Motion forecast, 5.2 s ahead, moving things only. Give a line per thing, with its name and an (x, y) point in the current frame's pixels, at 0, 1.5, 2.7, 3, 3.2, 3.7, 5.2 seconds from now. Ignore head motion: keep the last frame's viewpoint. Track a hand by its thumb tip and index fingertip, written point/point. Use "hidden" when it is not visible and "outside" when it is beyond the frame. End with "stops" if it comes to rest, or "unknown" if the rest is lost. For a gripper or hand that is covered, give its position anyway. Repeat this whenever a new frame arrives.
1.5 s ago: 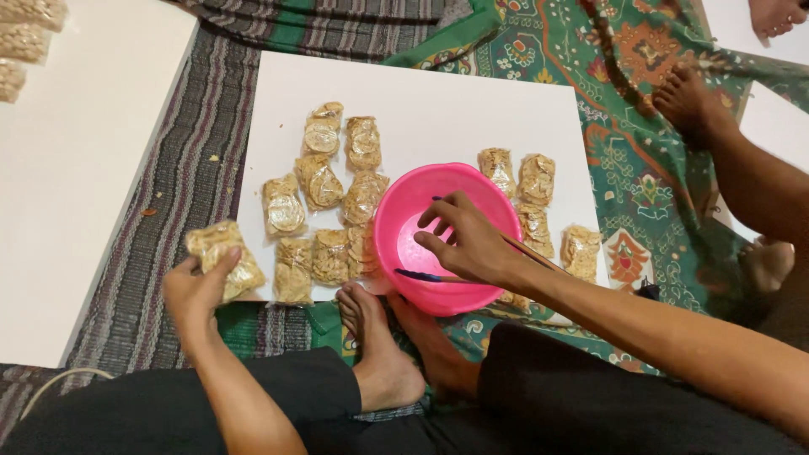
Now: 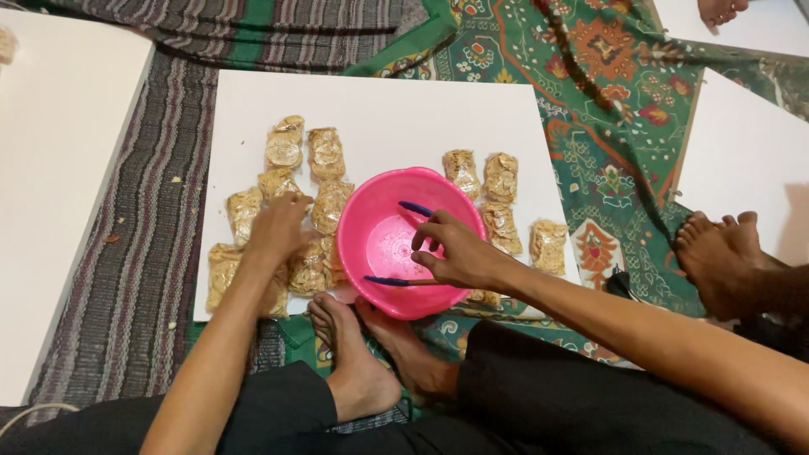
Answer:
pink plastic basin: (410, 243) (395, 174) (396, 120) stops
metal tongs with blue tips: (455, 255) (475, 180) (540, 163) (523, 170) (507, 185) (559, 167) (489, 213)
clear packet of chips: (461, 172) (461, 172) (461, 172) (459, 177) (441, 200) (417, 242) (388, 224)
clear packet of chips: (501, 177) (501, 177) (501, 177) (501, 177) (501, 177) (501, 177) (410, 214)
left hand: (316, 237)/(310, 206) (347, 189)/(332, 183) (382, 165)/(363, 166) (413, 213)/(399, 201) (429, 222)/(404, 192) (426, 237)/(404, 207) (396, 258)/(389, 187)
right hand: (416, 257)/(415, 248) (503, 202)/(498, 155) (561, 196)/(572, 183) (554, 196)/(554, 180) (539, 206)/(538, 190) (581, 200)/(608, 178) (527, 250)/(527, 226)

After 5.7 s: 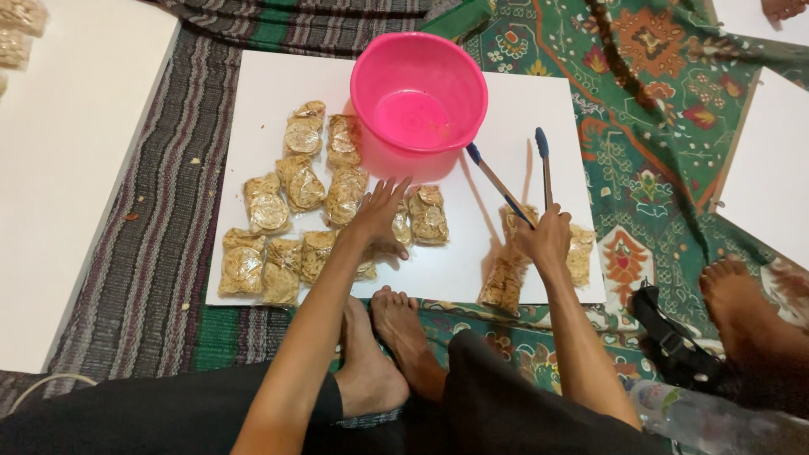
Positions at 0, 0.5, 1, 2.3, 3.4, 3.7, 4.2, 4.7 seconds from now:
metal tongs with blue tips: (526, 190) (490, 187) (472, 198) stops
clear packet of chips: (518, 227) (518, 227) (519, 230) (381, 260) (392, 265) (393, 269) (403, 271) (456, 238)
left hand: (408, 262)/(409, 177) (358, 224)/(352, 196) (354, 216)/(361, 192) (403, 266)/(389, 247) (408, 262)/(387, 233) (407, 267)/(376, 213) (410, 256)/(401, 243) (428, 261)/(425, 256)
right hand: (513, 221)/(551, 212) (480, 221)/(510, 204) (513, 231)/(529, 203) (430, 250)/(437, 218) (421, 260)/(424, 207) (403, 282)/(396, 242) (405, 288)/(431, 238) (450, 241)/(472, 221)

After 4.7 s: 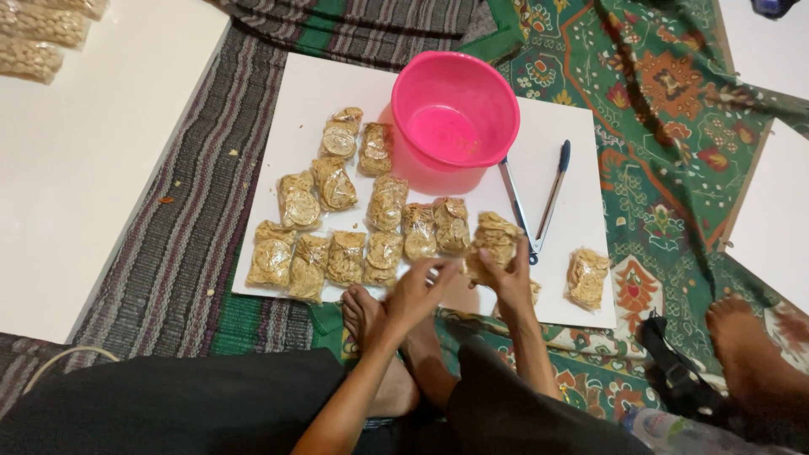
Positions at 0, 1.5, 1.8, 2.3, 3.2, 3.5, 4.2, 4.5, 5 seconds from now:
clear packet of chips: (420, 230) (420, 230) (420, 230) (422, 230) (424, 210) stops
clear packet of chips: (493, 246) (505, 220) stops
clear packet of chips: (519, 299) (519, 299) (519, 299) (473, 279) (463, 256) stops
clear packet of chips: (587, 278) (587, 278) (587, 278) (587, 278) (584, 271) (584, 270) (561, 280) (488, 274) (461, 280)
clear packet of chips: (383, 258) (383, 258) (383, 258) (383, 258) (387, 255) (410, 258) (427, 259) (424, 266) (424, 266)
left hand: (458, 268)/(452, 263) (469, 335)/(466, 332) (470, 336)/(466, 333) (423, 282)/(424, 251) (378, 267)/(383, 248) (397, 273)/(401, 253) (440, 275)/(439, 248) (490, 321)/(484, 263) (455, 314)/(467, 251)
right hand: (480, 250)/(501, 234) (511, 253)/(529, 244) (505, 314)/(527, 274) (461, 300)/(470, 255) (565, 235)/(591, 222) (575, 253)/(589, 244) (545, 269)/(560, 266) (488, 259)/(500, 242) (449, 294)/(463, 254)

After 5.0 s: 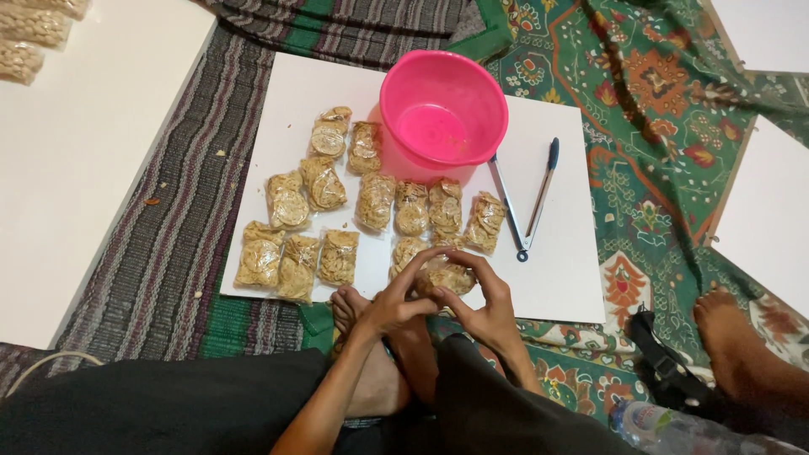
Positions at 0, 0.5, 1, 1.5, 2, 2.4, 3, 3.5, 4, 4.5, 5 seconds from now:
clear packet of chips: (260, 255) (260, 255) (260, 255) (260, 255) (259, 249) (280, 263) (308, 242) (419, 279) (491, 252) (482, 245) (476, 213)
clear packet of chips: (445, 277) (443, 271) (482, 278) (476, 262) stops
clear packet of chips: (338, 257) (338, 257) (341, 253) (379, 259) stops
clear packet of chips: (297, 268) (297, 268) (297, 268) (297, 268) (297, 268) (316, 271) (312, 277) (312, 277) (317, 267) (322, 271) (325, 270)
left hand: (441, 310)/(453, 248) (444, 280)/(428, 254) (346, 284)/(347, 247) (376, 282)/(379, 245) (278, 253)/(238, 237) (297, 265)/(259, 239) (333, 250)/(304, 222) (422, 261)/(406, 256) (328, 273)/(304, 237) (331, 278)/(312, 256) (335, 256)/(313, 238)
right hand: (434, 291)/(448, 251) (440, 290)/(456, 252) (485, 272)/(495, 272) (476, 251)/(486, 251) (490, 248)/(492, 251) (492, 253)/(494, 253) (471, 246)/(479, 235) (426, 275)/(433, 267) (490, 246)/(503, 254) (478, 239)/(498, 246) (475, 202)/(489, 211)

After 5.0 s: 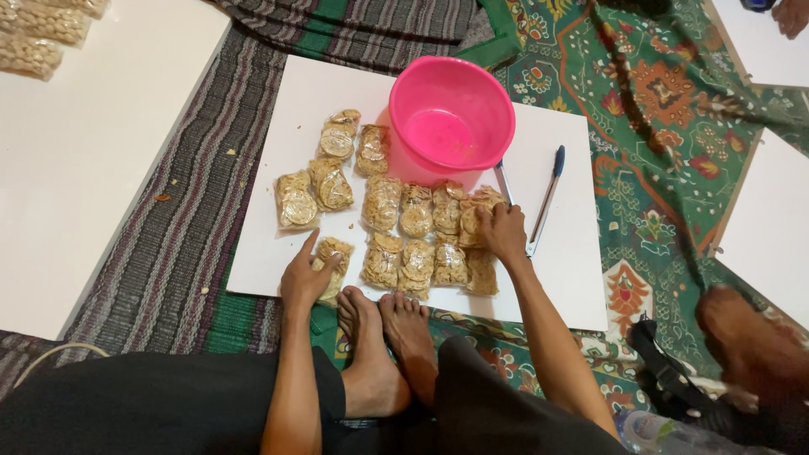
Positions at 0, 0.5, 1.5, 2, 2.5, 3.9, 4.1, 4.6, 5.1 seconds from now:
clear packet of chips: (331, 269) (327, 270) (359, 261) (363, 291) (359, 287) (377, 267) (420, 250) (440, 216) (436, 218)
clear packet of chips: (296, 201) (296, 201) (296, 201) (296, 201) (296, 201) (296, 201) (296, 201) (294, 197) (309, 240)
left hand: (340, 256)/(319, 238) (334, 261)/(321, 243) (363, 263)/(355, 233) (360, 242)/(361, 247) (343, 238)/(346, 241) (360, 250)/(377, 243) (367, 236)/(374, 240) (319, 216)/(294, 187) (316, 234)/(302, 203)
right hand: (480, 207)/(494, 216) (481, 200)/(503, 206) (363, 255)/(365, 237) (361, 260)/(373, 269) (350, 284)/(372, 223) (374, 279)/(380, 250) (405, 252)/(418, 250) (429, 210)/(452, 218) (424, 214)/(444, 203)

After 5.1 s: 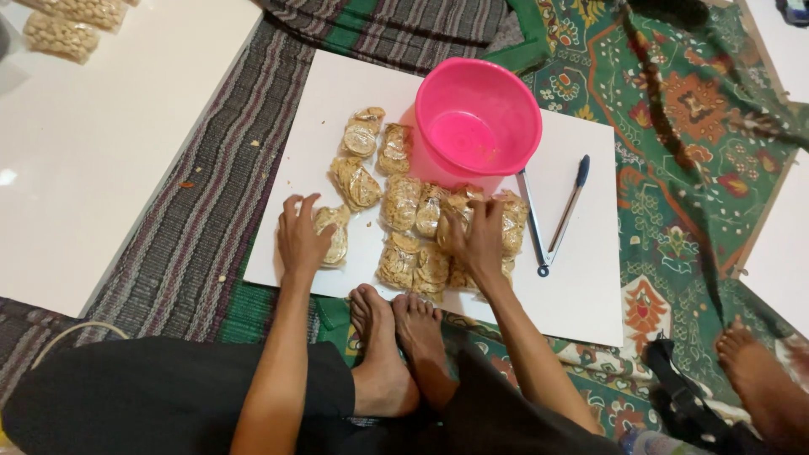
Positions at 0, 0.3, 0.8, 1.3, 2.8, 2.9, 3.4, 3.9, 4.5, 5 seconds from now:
clear packet of chips: (329, 236) (340, 254) (351, 260) (356, 239) (405, 280) stops
left hand: (335, 230)/(323, 199) (352, 255)/(339, 221) (361, 262)/(353, 233) (360, 248)/(348, 208) (408, 272)/(401, 252) (407, 271)/(401, 252) (408, 274)/(400, 253) (407, 271)/(398, 251) (380, 239)/(373, 228) (375, 226)/(368, 211)
right hand: (445, 218)/(466, 208) (389, 268)/(398, 255) (368, 318)/(364, 291) (370, 313)/(378, 279) (396, 285)/(421, 260) (396, 286)/(421, 260) (393, 289)/(424, 259) (387, 286)/(429, 258) (389, 287)/(435, 261) (390, 287)/(439, 263)

